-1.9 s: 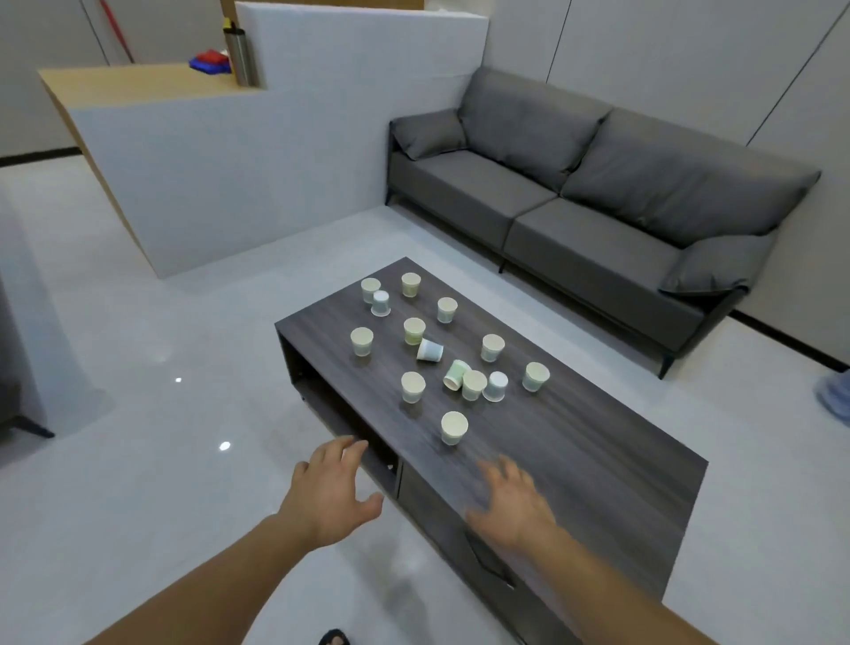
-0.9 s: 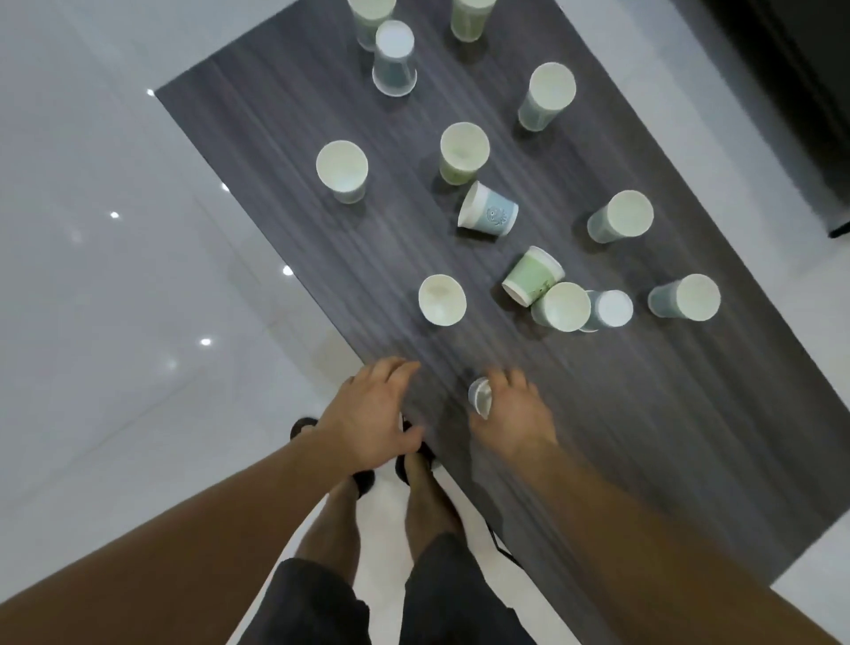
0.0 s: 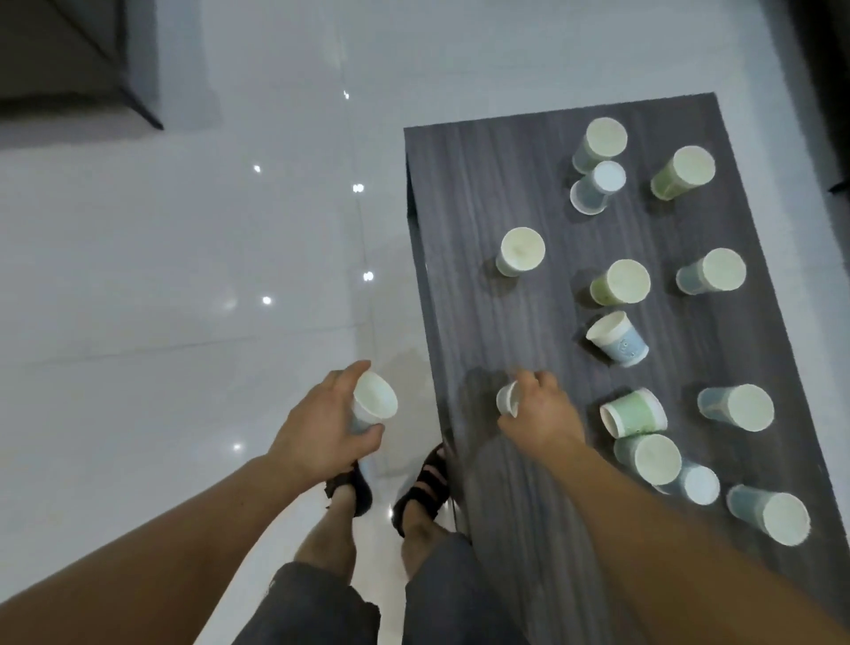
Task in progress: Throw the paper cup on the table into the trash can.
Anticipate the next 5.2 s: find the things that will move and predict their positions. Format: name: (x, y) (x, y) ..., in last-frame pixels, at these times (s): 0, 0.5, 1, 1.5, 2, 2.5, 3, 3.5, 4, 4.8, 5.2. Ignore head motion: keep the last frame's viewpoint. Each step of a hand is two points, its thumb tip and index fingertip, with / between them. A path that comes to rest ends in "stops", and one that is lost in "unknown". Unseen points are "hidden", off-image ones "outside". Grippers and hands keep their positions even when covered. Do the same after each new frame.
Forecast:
white and blue paper cup: (372, 400) (54, 571) outside hidden hidden hidden hidden outside outside outside hidden
white and blue paper cup: (509, 399) (255, 485) outside hidden hidden hidden hidden outside outside outside outside
left hand: (383, 427)/(367, 358) (113, 587)/(23, 495) outside unknown
right hand: (508, 416)/(516, 374) (241, 525)/(229, 425) outside unknown

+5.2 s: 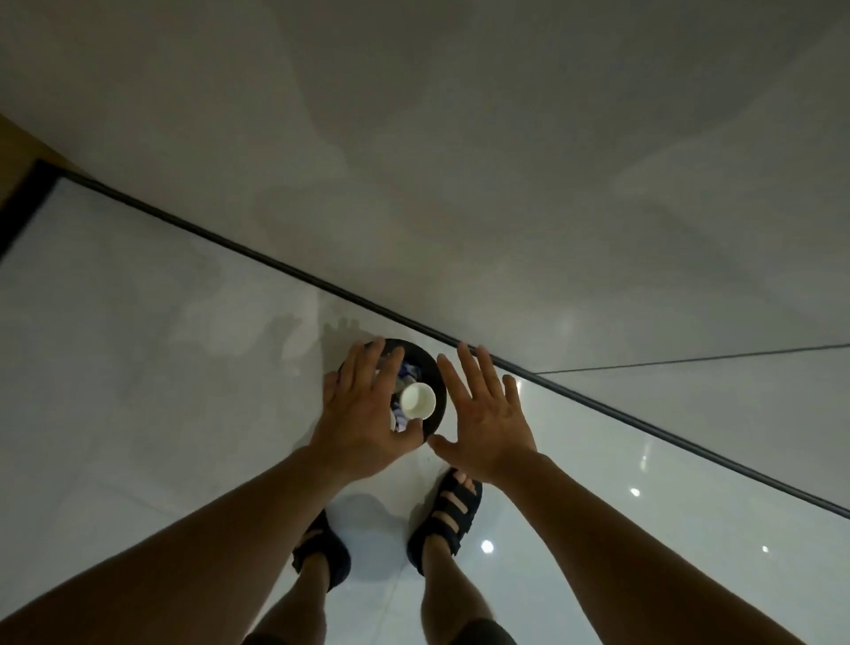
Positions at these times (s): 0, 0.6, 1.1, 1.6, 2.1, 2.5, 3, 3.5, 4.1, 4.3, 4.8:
left hand: (420, 423)/(396, 347) outside unknown
right hand: (423, 432)/(448, 353) outside unknown

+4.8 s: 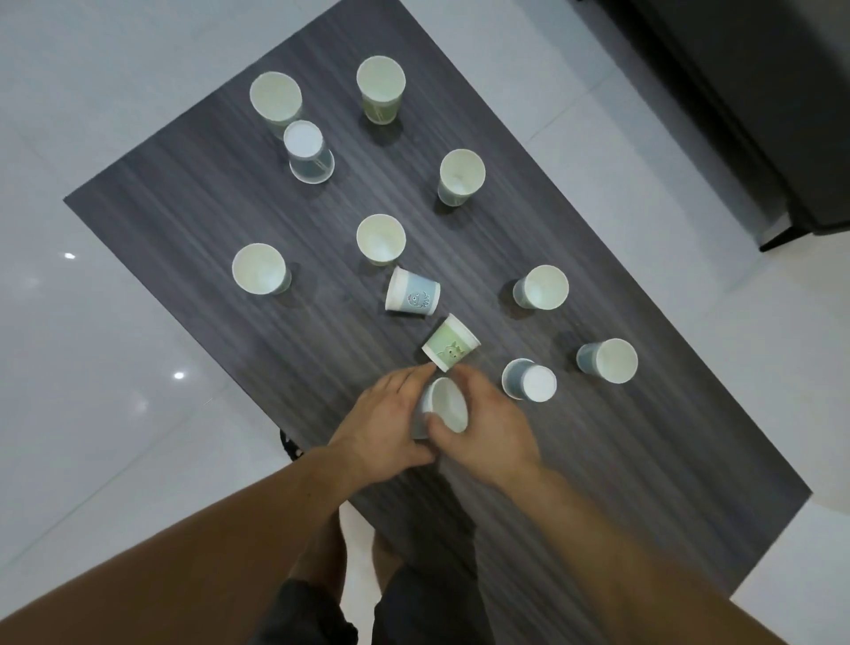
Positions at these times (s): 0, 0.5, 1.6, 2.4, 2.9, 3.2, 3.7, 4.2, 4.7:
pale paper cup: (442, 407) (350, 424) outside hidden hidden hidden hidden outside outside
green paper cup: (450, 342) (437, 337) outside outside outside hidden outside outside outside
left hand: (438, 447)/(436, 362) (362, 454)/(343, 378) outside unknown
right hand: (427, 413)/(449, 365) (420, 316)/(455, 314) outside outside unknown

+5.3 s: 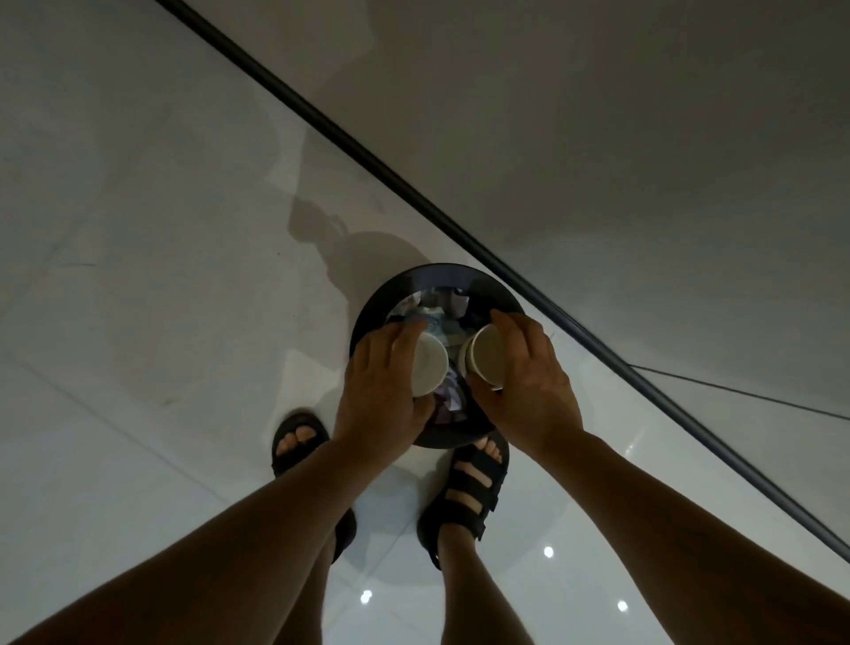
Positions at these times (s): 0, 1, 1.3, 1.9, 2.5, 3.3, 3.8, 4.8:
pale paper cup: (426, 363) (453, 365) stops
green paper cup: (486, 355) (511, 407) (511, 407) hidden hidden hidden hidden hidden
left hand: (435, 399)/(418, 321) (510, 496)/(456, 302) unknown
right hand: (462, 382)/(495, 318) (550, 509)/(644, 333) unknown

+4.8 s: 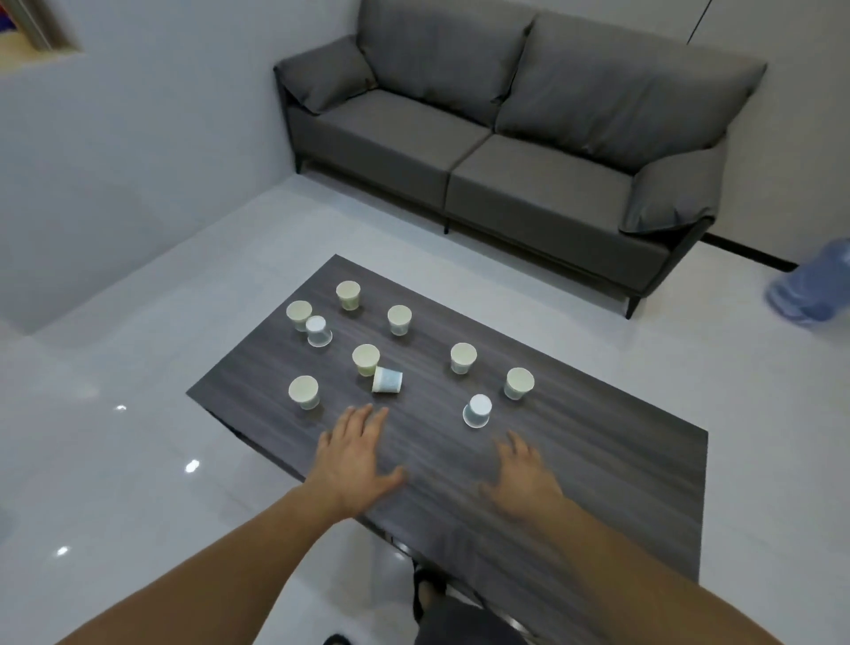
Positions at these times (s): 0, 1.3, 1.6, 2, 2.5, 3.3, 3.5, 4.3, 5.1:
blue patterned paper cup: (478, 411) (466, 390) (458, 396) (433, 390) (329, 433) hidden hidden hidden hidden
light blue paper cup: (518, 383) (518, 383) (513, 381) (487, 400) (387, 421) outside hidden hidden hidden
left hand: (406, 463)/(383, 401) (465, 389)/(464, 364) (461, 398)/(453, 377) (439, 392)/(426, 375) (341, 438)/(315, 416) unknown
right hand: (477, 482)/(496, 432) (463, 377)/(460, 377) (498, 369)/(515, 353) (481, 394)/(488, 380) (387, 427)/(378, 400) unknown

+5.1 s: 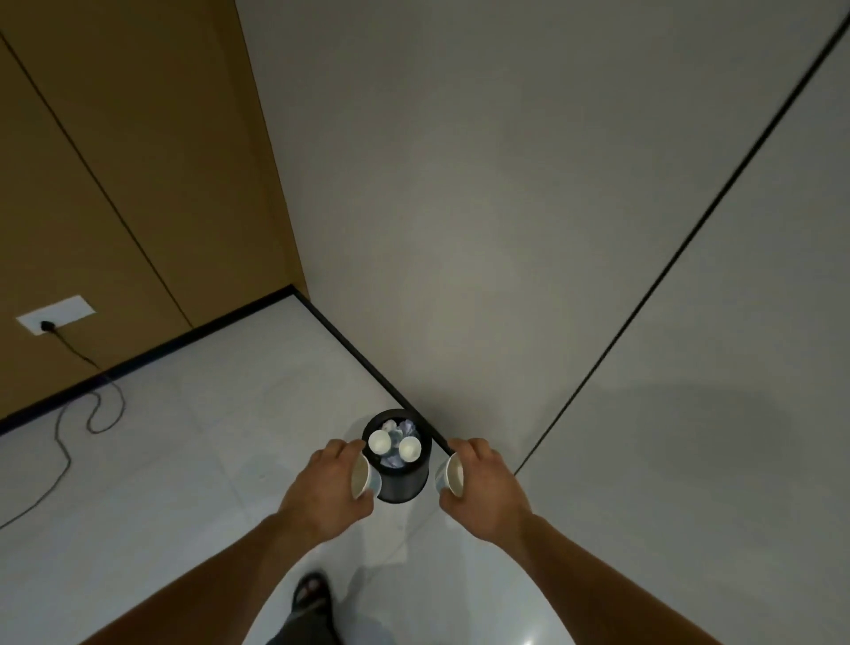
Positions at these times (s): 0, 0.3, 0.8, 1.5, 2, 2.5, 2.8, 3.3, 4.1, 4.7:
blue patterned paper cup: (367, 477) (366, 402) (383, 409) (388, 447) (382, 440) (382, 440) (382, 440) hidden hidden hidden
light blue paper cup: (450, 476) (421, 408) (407, 413) (404, 443) (407, 445) (407, 445) hidden hidden hidden hidden
left hand: (376, 492)/(362, 436) (373, 413)/(371, 378) (385, 417)/(387, 397) (390, 458)/(393, 430) (382, 433)/(382, 405) (382, 394)/(393, 364) (388, 446)/(419, 412) outside unknown
right hand: (438, 490)/(450, 437) (412, 419)/(428, 390) (399, 419)/(414, 405) (394, 450)/(410, 433) (393, 441)/(409, 415) (396, 406)/(430, 383) (393, 491)/(452, 487) outside unknown

